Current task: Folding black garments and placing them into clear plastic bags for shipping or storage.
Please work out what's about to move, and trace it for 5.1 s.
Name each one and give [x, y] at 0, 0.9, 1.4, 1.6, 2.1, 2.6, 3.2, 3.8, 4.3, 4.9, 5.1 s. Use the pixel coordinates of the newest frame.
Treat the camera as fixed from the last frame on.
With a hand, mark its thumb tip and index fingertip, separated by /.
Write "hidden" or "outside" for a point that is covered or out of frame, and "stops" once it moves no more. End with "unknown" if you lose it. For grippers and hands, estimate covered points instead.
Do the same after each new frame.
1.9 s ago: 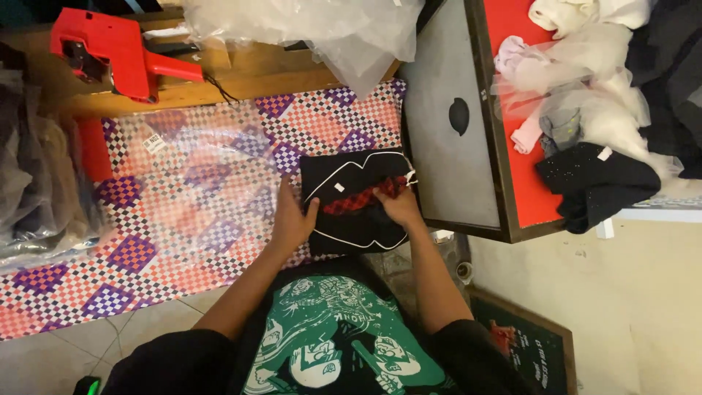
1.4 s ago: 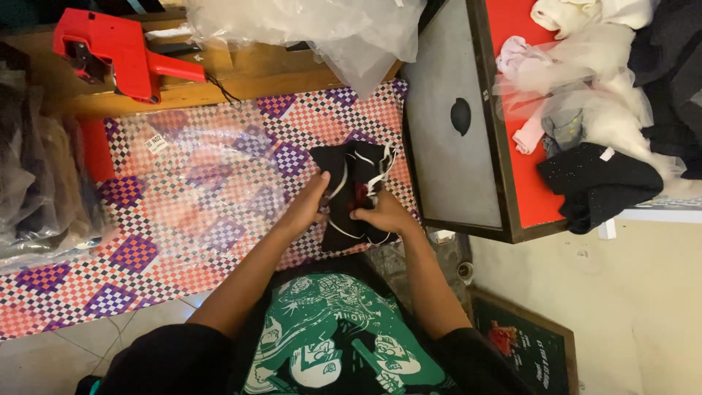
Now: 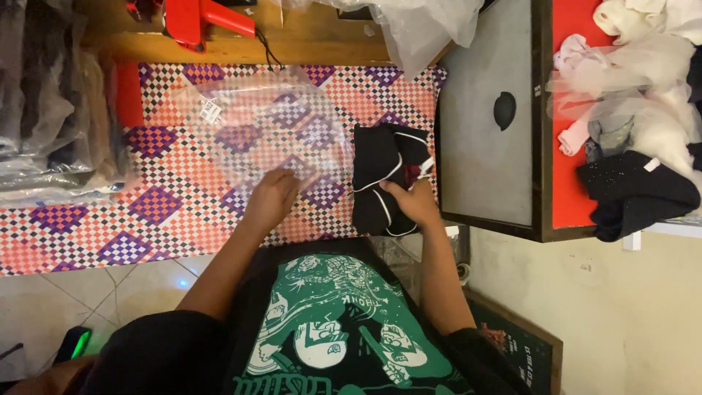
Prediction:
black garment with white piping: [389, 179] [360, 204] [354, 178] [352, 178] [327, 181] [326, 180] [334, 174] [345, 177] [340, 162] stops
clear plastic bag with label: [267, 137] [294, 131] [321, 138] [334, 140] [324, 148] [324, 151] [327, 151] [337, 154] [334, 149] [336, 146] [340, 150]
left hand: [298, 188]/[299, 182] [336, 160]/[346, 152] [359, 218]/[357, 193] [296, 169]/[290, 173] [310, 175]/[313, 180] [309, 180]/[307, 181] [318, 177]/[324, 182] [324, 190]/[324, 197] [310, 170]/[309, 185] [324, 173]/[311, 185] [317, 175]/[304, 186]
right hand: [379, 179]/[394, 178] [355, 219]/[375, 202] [353, 193]/[364, 173] [346, 198]/[361, 175] [361, 176]/[377, 147] [371, 176]/[373, 170] [358, 173]/[363, 160] [314, 195]/[309, 163] [316, 189]/[334, 147] [318, 199]/[332, 140] [324, 206]/[342, 166]

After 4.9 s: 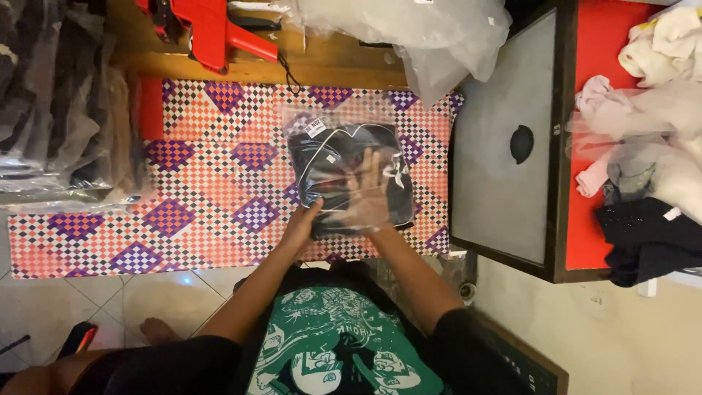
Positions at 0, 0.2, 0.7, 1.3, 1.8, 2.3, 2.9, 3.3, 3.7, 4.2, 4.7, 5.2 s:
black garment with white piping: [351, 180] [353, 181] [345, 176] [329, 199] [330, 200] [349, 183] [359, 199] [357, 199] [351, 157] [331, 169] [337, 170] [337, 171]
clear plastic bag with label: [347, 168] [351, 172] [338, 170] [314, 198] [320, 200] [348, 185] [362, 194] [361, 192] [351, 162] [330, 182] [336, 183] [336, 182]
left hand: [333, 195]/[320, 203] [326, 196]/[312, 203] [329, 210]/[317, 234] [339, 241]/[322, 233] [328, 168]/[320, 148] [296, 213]/[287, 118] [287, 149]/[298, 154] [322, 222]/[320, 163] [307, 175]/[317, 141] [274, 208]/[288, 197] [339, 166]/[344, 138] [335, 169]/[338, 141]
right hand: [326, 218]/[343, 160] [331, 224]/[352, 186] [351, 230]/[356, 189] [408, 188]/[408, 186] [377, 216]/[380, 227] [428, 185]/[453, 205] [420, 222]/[481, 161] [400, 199]/[408, 181] [402, 188]/[405, 173] [378, 241]/[382, 241] [345, 166]/[353, 137] [340, 169]/[354, 142]

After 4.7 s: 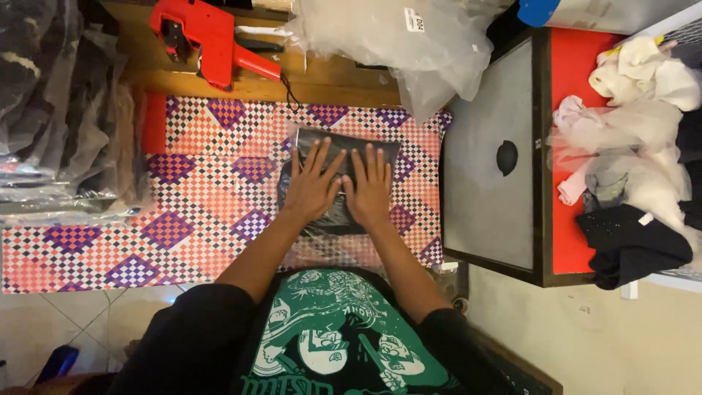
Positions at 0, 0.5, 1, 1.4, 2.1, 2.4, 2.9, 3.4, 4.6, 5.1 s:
left hand: [340, 178]/[345, 151] [335, 180]/[338, 154] [321, 193]/[327, 170] [261, 242]/[278, 224] [276, 213]/[275, 223] [282, 208]/[285, 216] [279, 198]/[280, 206] [288, 193]/[284, 202] [341, 183]/[342, 154] [340, 182]/[341, 152]
right hand: [345, 177]/[353, 150] [339, 181]/[353, 155] [348, 185]/[357, 160] [397, 245]/[388, 232] [391, 215]/[384, 228] [386, 222]/[381, 217] [391, 206]/[382, 214] [387, 206]/[387, 215] [348, 178]/[359, 152] [345, 178]/[357, 152]

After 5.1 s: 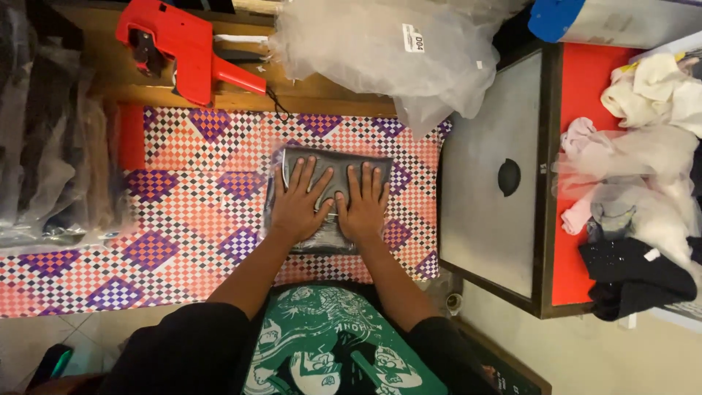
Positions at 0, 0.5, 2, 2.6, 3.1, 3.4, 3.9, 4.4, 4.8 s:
black garment with white piping: [329, 200] [330, 199] [330, 200] [333, 220] [330, 213] [330, 212] [327, 210] [303, 219] [92, 141]
clear plastic bag with label: [329, 200] [330, 201] [330, 197] [332, 219] [329, 213] [329, 212] [325, 209] [303, 218] [97, 136]
left hand: [331, 200]/[332, 170] [333, 198]/[334, 169] [281, 246]/[285, 225] [307, 160]/[283, 143] [333, 203]/[332, 175] [333, 202]/[332, 172] [302, 236]/[261, 207] [275, 229]/[245, 191] outside
right hand: [337, 195]/[349, 168] [338, 193]/[350, 167] [362, 247]/[359, 233] [402, 179]/[416, 170] [336, 208]/[348, 183] [336, 207]/[348, 181] [341, 209]/[353, 183] [338, 206]/[356, 188] [257, 164]/[285, 109]

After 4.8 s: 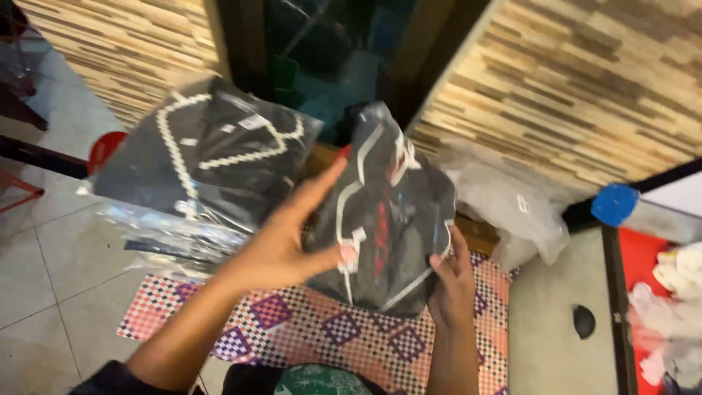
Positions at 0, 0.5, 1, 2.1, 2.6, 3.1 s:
black garment with white piping: [380, 219] [201, 146] [212, 160] [212, 172] [213, 174] [213, 178]
clear plastic bag with label: [380, 217] [201, 146] [212, 160] [212, 172] [213, 174] [213, 178]
left hand: [352, 249]/[345, 158] [126, 127]/[144, 90] [220, 74]/[219, 46] [206, 132]/[213, 107] [205, 136]/[213, 111] [201, 156]/[194, 125]
right hand: [433, 256]/[449, 227] [282, 168]/[308, 140] [219, 104]/[253, 76] [214, 159]/[240, 124] [212, 160]/[239, 126] [226, 157]/[243, 128]

